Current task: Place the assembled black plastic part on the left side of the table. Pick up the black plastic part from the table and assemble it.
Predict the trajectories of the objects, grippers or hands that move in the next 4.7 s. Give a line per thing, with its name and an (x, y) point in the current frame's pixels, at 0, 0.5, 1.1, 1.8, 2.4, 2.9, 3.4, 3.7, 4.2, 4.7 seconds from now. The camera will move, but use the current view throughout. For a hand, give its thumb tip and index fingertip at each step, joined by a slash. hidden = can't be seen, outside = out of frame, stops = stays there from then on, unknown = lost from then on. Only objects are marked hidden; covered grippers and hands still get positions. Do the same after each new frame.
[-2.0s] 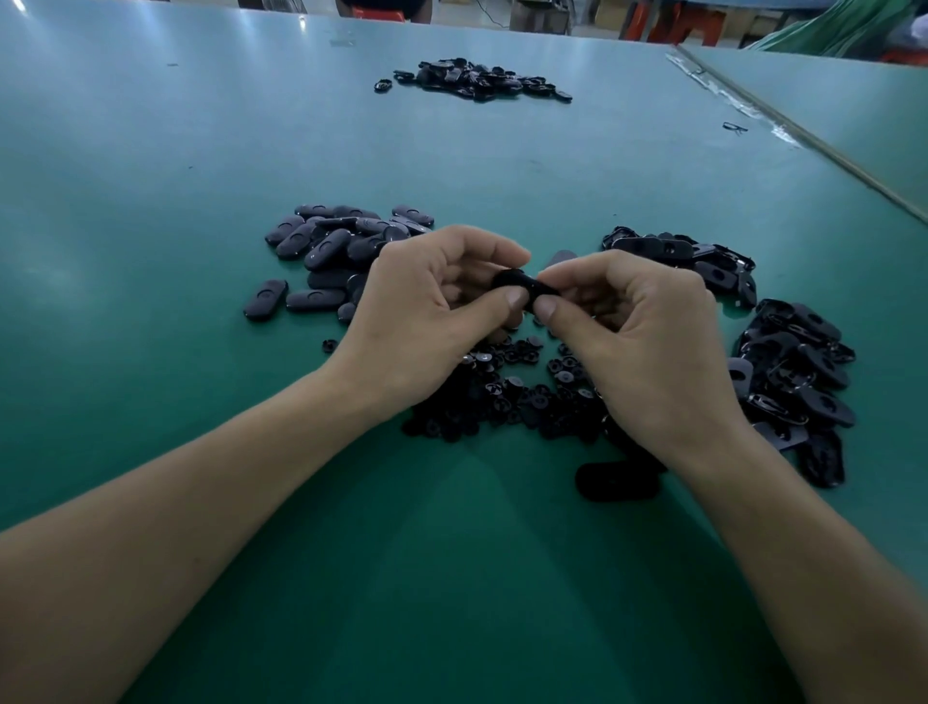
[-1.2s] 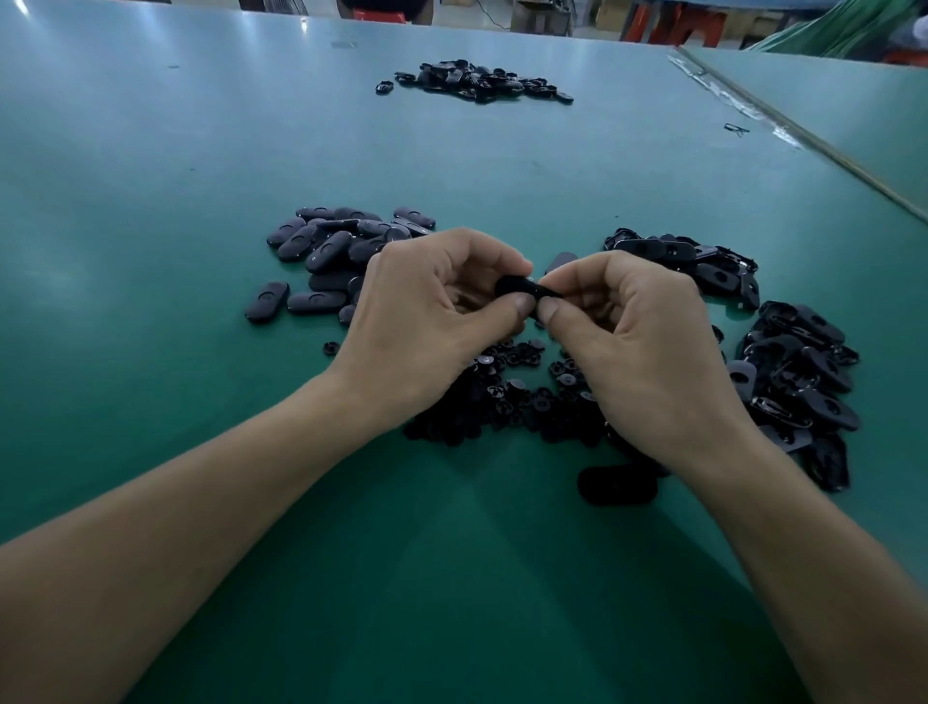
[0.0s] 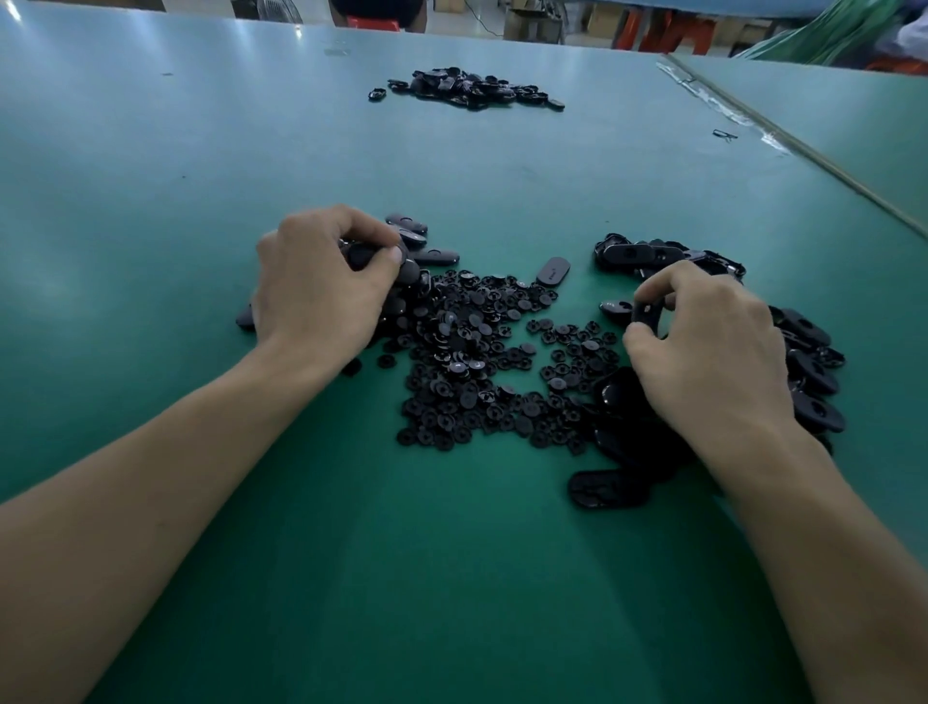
black oval plastic shell: (645, 315) (605, 274) (522, 299) (498, 285) (509, 292) (507, 286) (502, 292) (516, 301) (511, 299) (508, 301)
small round black plastic button: hidden hidden hidden hidden hidden (519, 356) (549, 296) (536, 289) (524, 293) (524, 297)
left hand: (404, 238)/(406, 242) (493, 252)/(490, 250) (508, 282)/(508, 279) (516, 285)/(515, 263) (501, 279)/(497, 262) (493, 283)/(493, 268) (493, 292)/(494, 275) (503, 303)/(504, 286) (514, 309)/(514, 290) (513, 310)/(519, 290)
right hand: (633, 325)/(637, 297) (594, 286)/(583, 254) (529, 304)/(525, 289) (527, 322)/(520, 303) (519, 347)/(521, 340) (515, 349)/(519, 348) (555, 288)/(549, 302) (544, 295)/(529, 270) (532, 297)/(528, 289) (528, 306)/(528, 301)

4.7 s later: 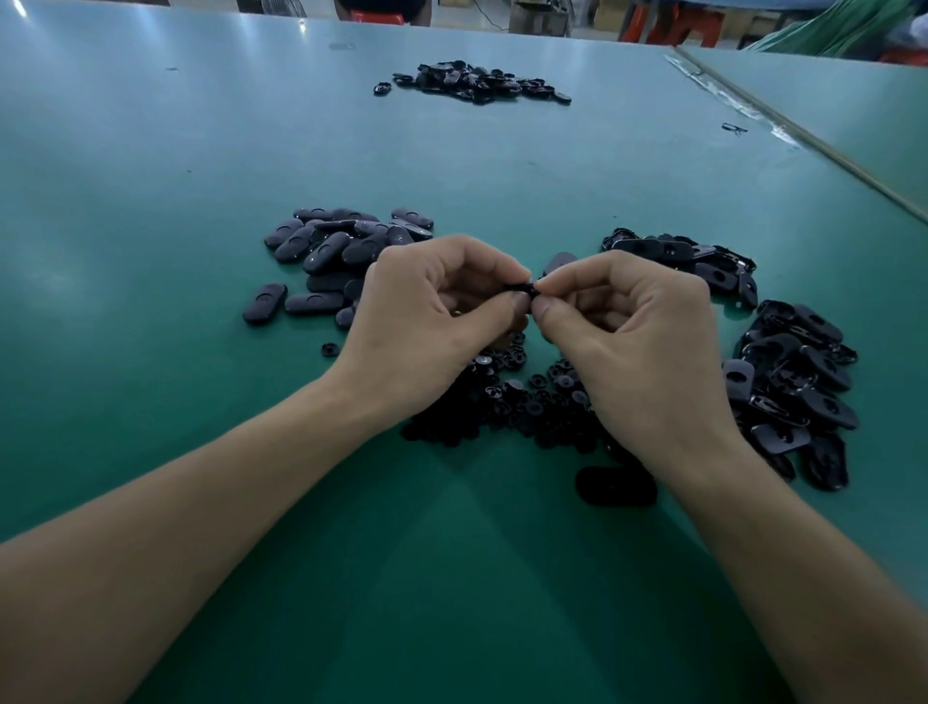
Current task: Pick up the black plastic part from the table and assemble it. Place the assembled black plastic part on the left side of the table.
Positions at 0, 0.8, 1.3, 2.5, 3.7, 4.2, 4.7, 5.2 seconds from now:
black oval plastic shell: (515, 295) (517, 288) (522, 293) (494, 268) hidden hidden hidden hidden
black oval plastic shell: hidden hidden hidden hidden (608, 315) (528, 301) (528, 288) (504, 273)
left hand: (519, 303)/(525, 283) (523, 303)/(524, 269) (519, 309)/(525, 273) (493, 270)/(494, 251) (438, 216)/(436, 221) (517, 260)/(520, 269) (508, 278)/(517, 266) (488, 272)/(487, 258)
right hand: (535, 300)/(535, 295) (536, 296)/(533, 261) (531, 304)/(531, 287) (603, 295)/(595, 246) (611, 314)/(606, 297) (545, 292)/(527, 275) (558, 283)/(550, 261) (510, 349)/(507, 339)

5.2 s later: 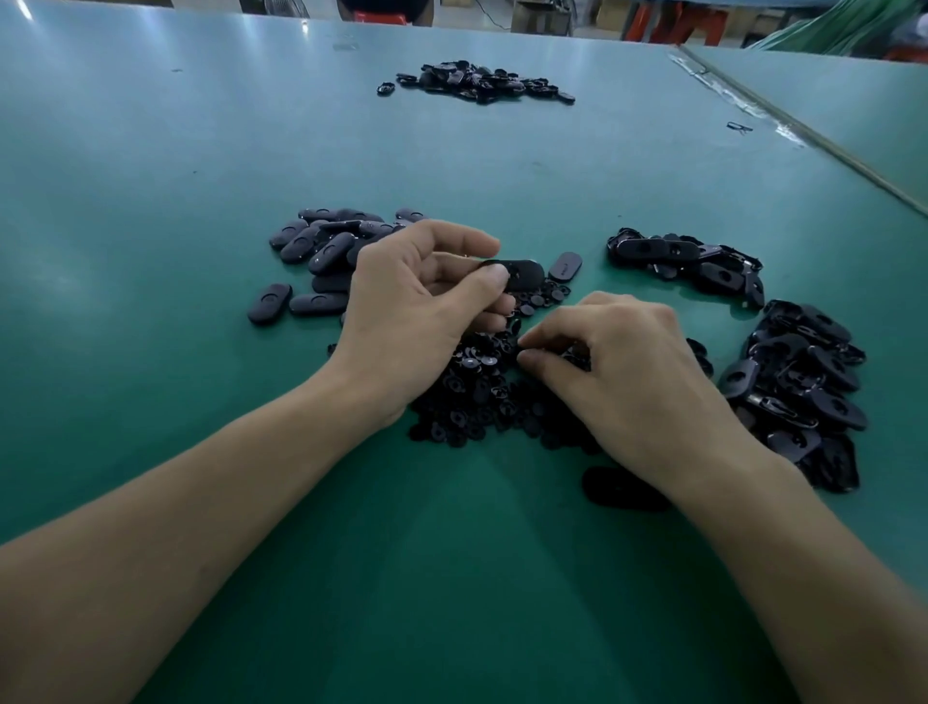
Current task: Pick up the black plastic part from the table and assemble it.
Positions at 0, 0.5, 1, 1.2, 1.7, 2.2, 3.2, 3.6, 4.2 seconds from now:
black oval plastic shell: (512, 274) (523, 289) (522, 296) (524, 296) (518, 302) (519, 298) stops
small round black plastic button: (518, 350) (552, 285) (539, 293) (543, 293) hidden hidden hidden hidden hidden
left hand: (496, 273)/(494, 259) (513, 292)/(520, 272) (523, 313)/(530, 283) (524, 313)/(534, 284) (532, 321)/(540, 288) (530, 308)/(537, 282) (526, 301)/(529, 284) stops
right hand: (517, 350)/(514, 340) (555, 291)/(552, 284) (543, 301)/(542, 291) (544, 303)/(541, 293) (542, 310)/(535, 299) (546, 304)/(535, 283) (546, 306)/(542, 295) (549, 304)/(545, 293) (542, 310)/(527, 295)

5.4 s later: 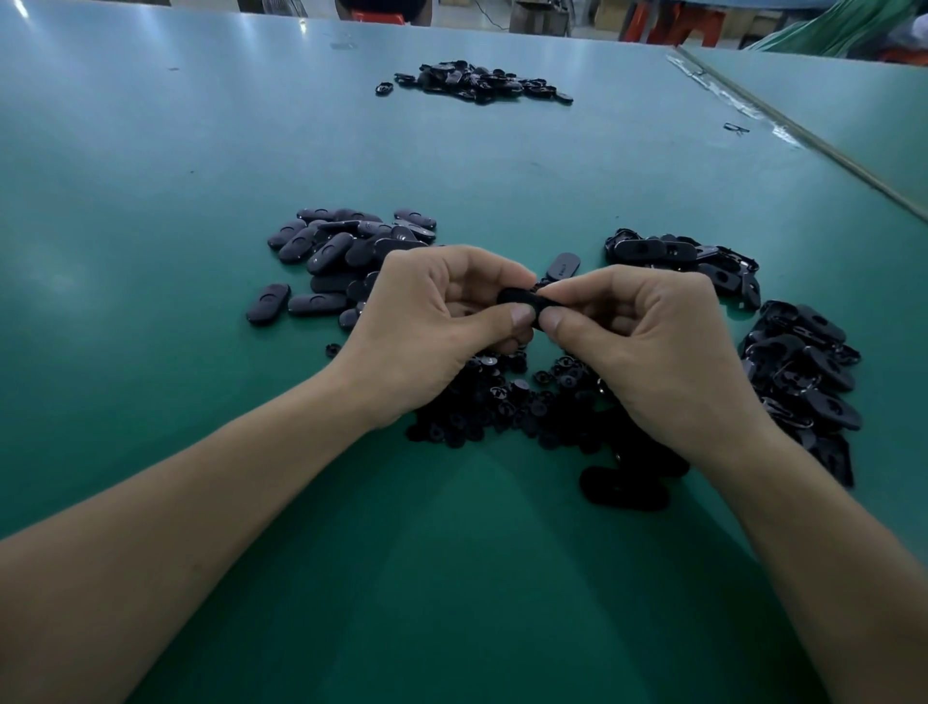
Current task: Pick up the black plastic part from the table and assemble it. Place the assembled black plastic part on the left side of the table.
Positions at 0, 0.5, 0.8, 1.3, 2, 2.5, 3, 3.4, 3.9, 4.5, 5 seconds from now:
black oval plastic shell: (529, 303) (528, 301) (524, 311) (416, 231) (398, 233) (385, 235) stops
black oval plastic shell: hidden hidden hidden hidden (579, 276) (499, 286) (493, 296) (467, 275) (475, 279) (476, 282) (485, 293)
small round black plastic button: hidden hidden hidden hidden hidden hidden hidden hidden (525, 336) (523, 279) (494, 289)
left hand: (526, 319)/(532, 289) (529, 321)/(534, 291) (531, 321)/(528, 301) (421, 211)/(419, 206) (435, 192)/(426, 219) (481, 282)/(504, 267) (483, 297)/(496, 282) (477, 271)/(489, 234) (483, 275)/(463, 252) (482, 272)/(468, 249) (482, 292)/(486, 269)
right hand: (538, 313)/(534, 297) (543, 309)/(540, 302) (545, 312)/(530, 299) (661, 314)/(651, 315) (595, 286)/(598, 286) (548, 326)/(553, 288) (514, 354)/(519, 350) (510, 366)/(525, 369) (536, 348)/(526, 329) (527, 291)/(516, 253) (500, 309)/(491, 290)

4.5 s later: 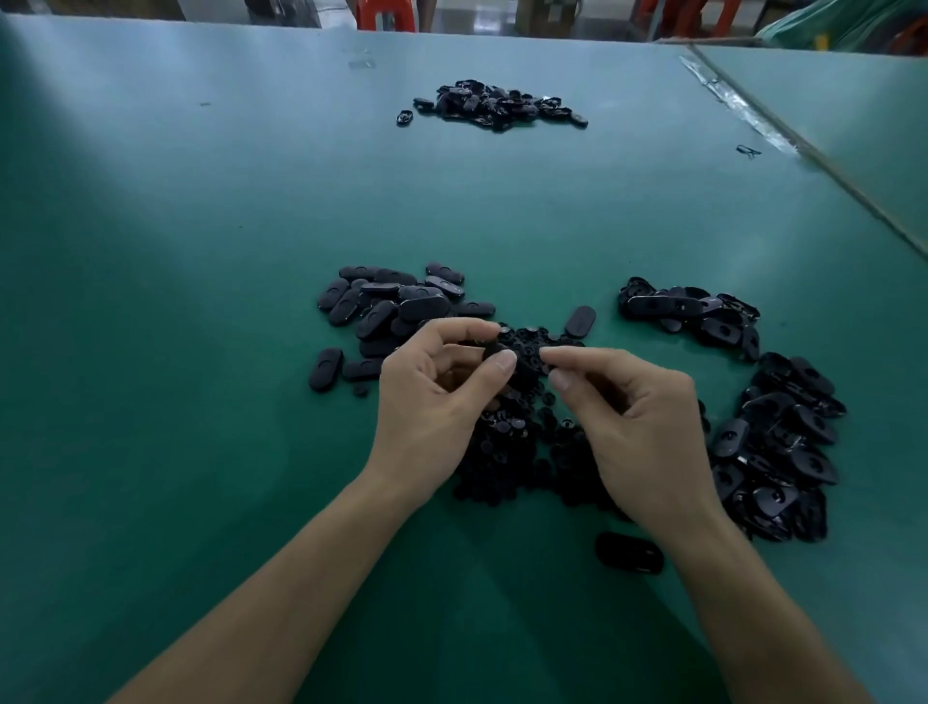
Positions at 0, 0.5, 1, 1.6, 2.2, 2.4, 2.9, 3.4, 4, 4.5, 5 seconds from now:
black oval plastic shell: (506, 364) (513, 373) (508, 380) (521, 388) (529, 385) (524, 383) (524, 387) (523, 383) (524, 389) (469, 320) (391, 318)
small round black plastic button: (547, 366) (521, 370) (516, 378) hidden hidden hidden hidden hidden hidden hidden hidden
left hand: (510, 354)/(499, 336) (511, 372)/(515, 356) (509, 389)/(516, 369) (531, 391)/(538, 374) (523, 384)/(528, 365) (523, 383)/(525, 365) (528, 392)/(533, 369) (529, 390)/(530, 363) (522, 397)/(525, 374) (453, 325)/(462, 304) (396, 305)/(388, 301)
right hand: (550, 373)/(541, 347) (526, 384)/(519, 374) (521, 392)/(513, 379) (529, 397)/(528, 393) (532, 395)/(533, 381) (531, 397)/(530, 382) (532, 398)/(534, 394) (534, 391)/(533, 381) (536, 399)/(532, 384) (625, 392)/(653, 366) (636, 393)/(643, 401)

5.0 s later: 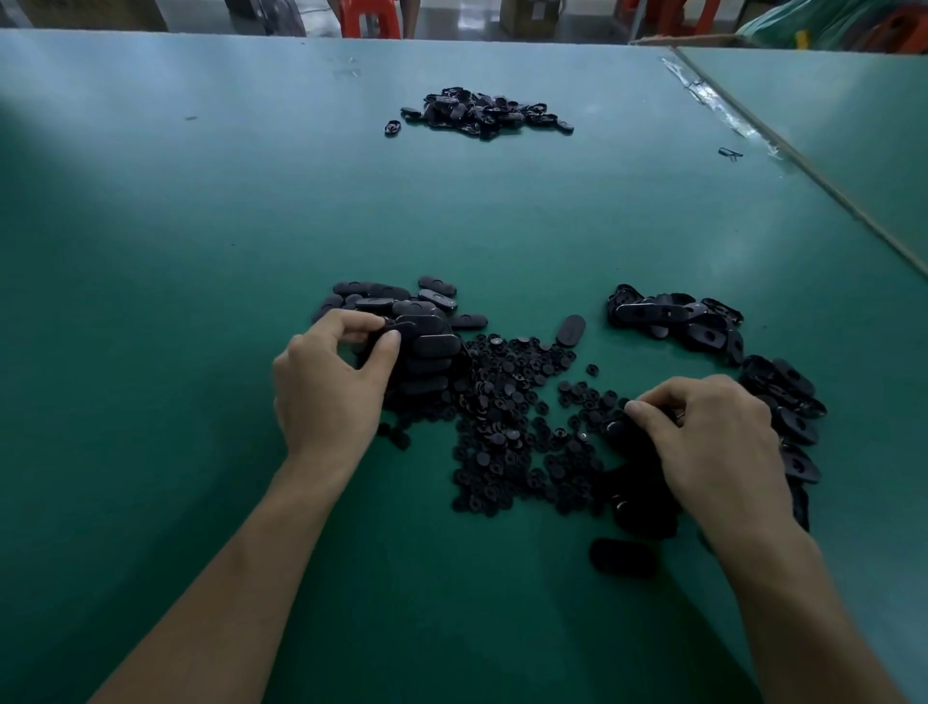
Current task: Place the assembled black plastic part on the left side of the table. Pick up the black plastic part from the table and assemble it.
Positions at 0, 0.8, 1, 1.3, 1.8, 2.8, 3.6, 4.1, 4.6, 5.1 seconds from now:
black oval plastic shell: (389, 338) (406, 337) stops
black oval plastic shell: hidden (647, 413) (646, 411) (649, 423) (614, 393) (497, 375) (505, 386) (514, 399) (507, 390) (506, 388)
small round black plastic button: hidden hidden hidden hidden hidden hidden (546, 389) (535, 387) (524, 390) (528, 392)
left hand: (394, 325)/(386, 321) (449, 343)/(461, 354) (458, 346)/(483, 354) (443, 342)/(478, 362) (506, 376)/(503, 379) (486, 372)/(490, 361) (502, 400)/(501, 367) (521, 406)/(516, 390) (512, 392)/(520, 366) (512, 388)/(511, 362)
right hand: (628, 402)/(635, 411) (608, 412)/(635, 405) (611, 411)/(622, 389) (609, 429)/(625, 409) (594, 386)/(605, 371) (549, 418)/(556, 419) (550, 393)/(551, 386) (542, 395)/(538, 365) (530, 399)/(525, 386) (530, 400)/(532, 389)

